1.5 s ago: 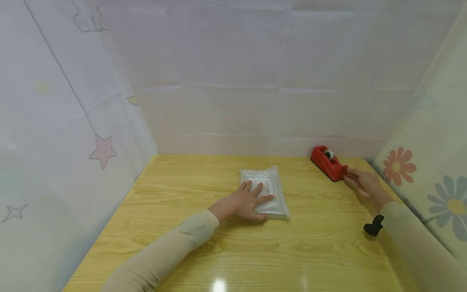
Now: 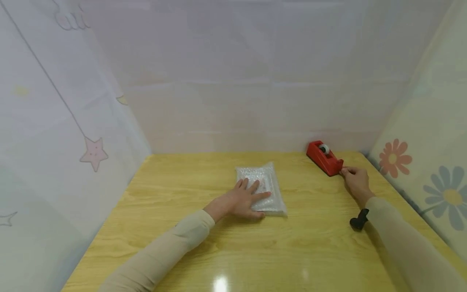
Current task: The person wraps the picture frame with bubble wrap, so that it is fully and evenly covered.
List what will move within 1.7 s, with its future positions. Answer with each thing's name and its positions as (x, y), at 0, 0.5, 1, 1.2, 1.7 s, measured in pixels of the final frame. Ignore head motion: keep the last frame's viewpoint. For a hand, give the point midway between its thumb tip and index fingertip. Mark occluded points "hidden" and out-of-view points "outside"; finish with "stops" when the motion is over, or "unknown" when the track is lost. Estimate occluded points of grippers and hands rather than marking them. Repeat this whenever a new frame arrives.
strip of clear tape: (341, 170) (346, 169) (338, 169) (326, 169) (288, 171)
right hand: (337, 168) (340, 171) (331, 171) (319, 171) (285, 171)

